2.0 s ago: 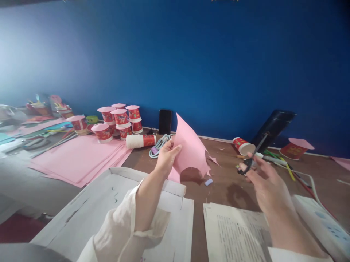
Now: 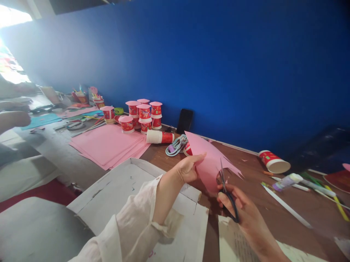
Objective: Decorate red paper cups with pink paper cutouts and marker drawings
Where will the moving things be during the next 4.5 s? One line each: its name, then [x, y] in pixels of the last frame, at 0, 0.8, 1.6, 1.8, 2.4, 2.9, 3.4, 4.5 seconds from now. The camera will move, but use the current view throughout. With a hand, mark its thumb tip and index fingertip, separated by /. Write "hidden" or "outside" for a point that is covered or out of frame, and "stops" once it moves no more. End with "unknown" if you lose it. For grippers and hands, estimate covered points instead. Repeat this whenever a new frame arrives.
pink paper sheet with cut edges: [211, 160] [218, 158] [218, 157] [218, 157] [218, 157] [219, 158] [218, 157] [220, 161]
black-handled scissors: [226, 191] [234, 188] stops
left hand: [207, 153]/[210, 158] [214, 156]/[215, 158] stops
right hand: [219, 191]/[219, 188] [228, 187]/[225, 182] [224, 185]/[223, 181] [224, 185]/[223, 181] [225, 186]/[223, 182] [226, 188]/[224, 182] [226, 190]/[224, 183] [229, 191]/[226, 183]

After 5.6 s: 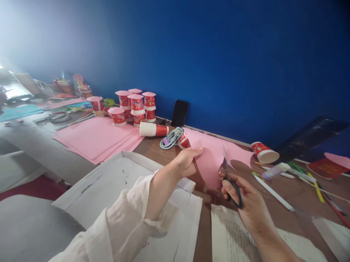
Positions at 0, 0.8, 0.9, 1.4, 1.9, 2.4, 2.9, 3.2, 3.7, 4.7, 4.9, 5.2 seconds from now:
pink paper sheet with cut edges: [215, 154] [214, 154] [214, 154] [211, 156] [211, 156] [210, 156] [209, 155] [209, 154] [209, 156] [209, 156] [208, 156] [205, 152]
black-handled scissors: [229, 178] [228, 179] [227, 179] [225, 179] [225, 180] [225, 181] [224, 182] [224, 182] [224, 182] [224, 184] [224, 183] [222, 185]
left hand: [204, 149]/[209, 147] [205, 147]/[207, 149] [205, 145]/[207, 148] [209, 151]/[207, 151] [208, 153]/[207, 152] [208, 152]/[206, 152] [206, 152]/[205, 151] [206, 152]/[204, 152] stops
right hand: [222, 181]/[220, 176] [221, 181]/[219, 176] [220, 182]/[218, 177] [219, 182]/[217, 177] [219, 182]/[216, 178] [220, 184]/[217, 179] [220, 184]/[216, 180] [218, 186]/[215, 181] [218, 188]/[215, 182] [216, 190]/[225, 196] [217, 187]/[219, 189] [220, 188]/[215, 185]

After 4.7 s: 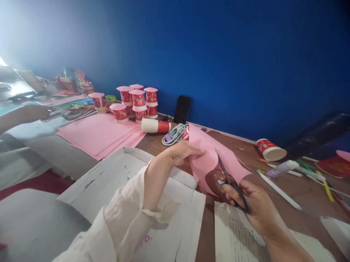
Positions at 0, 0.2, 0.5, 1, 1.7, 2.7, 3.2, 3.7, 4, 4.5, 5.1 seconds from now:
pink paper sheet with cut edges: [212, 153] [212, 152] [209, 148] [210, 151] [214, 145] [218, 157] stops
black-handled scissors: [228, 180] [228, 179] [226, 182] [266, 193] [240, 190] [239, 187] stops
left hand: [209, 151]/[207, 148] [210, 151]/[208, 148] [210, 149]/[205, 148] [210, 149]/[207, 146] [214, 155]/[215, 148] [220, 162]/[218, 157] stops
right hand: [219, 187]/[229, 193] [221, 184]/[223, 185] [224, 185]/[218, 182] [277, 206]/[247, 186] [241, 197]/[226, 191] [235, 192]/[229, 193] [236, 192]/[228, 187] [235, 191]/[229, 188] [235, 191]/[228, 187] [236, 192]/[229, 191] [234, 191]/[228, 188]

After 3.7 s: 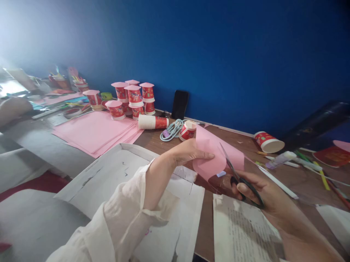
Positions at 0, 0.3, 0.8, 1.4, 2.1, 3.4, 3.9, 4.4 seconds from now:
right hand: [233, 183]/[228, 181] [234, 184]/[226, 179] [234, 185]/[227, 183] [232, 183]/[227, 180] [232, 181]/[230, 184] [235, 183]/[234, 191] [235, 184]/[228, 179] unknown

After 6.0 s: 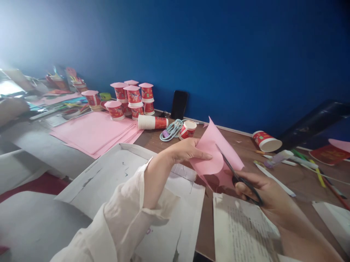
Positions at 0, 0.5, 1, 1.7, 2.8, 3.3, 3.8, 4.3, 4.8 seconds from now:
pink paper sheet with cut edges: [215, 149] [217, 152] [216, 153] [215, 154] [252, 136] [220, 130] [216, 133] [213, 136] [212, 137]
black-handled scissors: hidden hidden hidden [239, 180] [233, 159] [213, 156] [214, 159] stops
left hand: [215, 159]/[214, 151] [214, 159]/[214, 152] [214, 159]/[214, 151] [212, 159]/[213, 151] [223, 146]/[221, 160] [210, 132]/[207, 140] unknown

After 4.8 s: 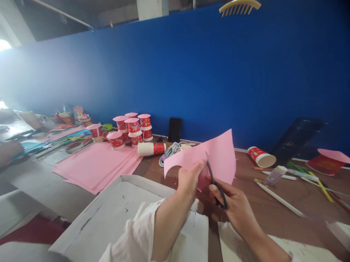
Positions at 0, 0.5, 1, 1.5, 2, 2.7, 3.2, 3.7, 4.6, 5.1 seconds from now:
black-handled scissors: [214, 183] [214, 183] [215, 183] [217, 181] [218, 182] [219, 181] [221, 181] [224, 182] stops
left hand: [203, 160]/[200, 162] [203, 160]/[200, 160] [203, 159]/[199, 156] [205, 160]/[204, 161] [206, 161]/[204, 160] [207, 160]/[204, 159] [208, 162]/[205, 159] [210, 163]/[207, 161] stops
right hand: [209, 184]/[205, 178] [210, 184]/[205, 182] [211, 185]/[206, 180] [211, 184]/[209, 176] [214, 183]/[210, 177] [215, 184]/[210, 178] [217, 186]/[214, 177] [219, 186]/[217, 176] stops

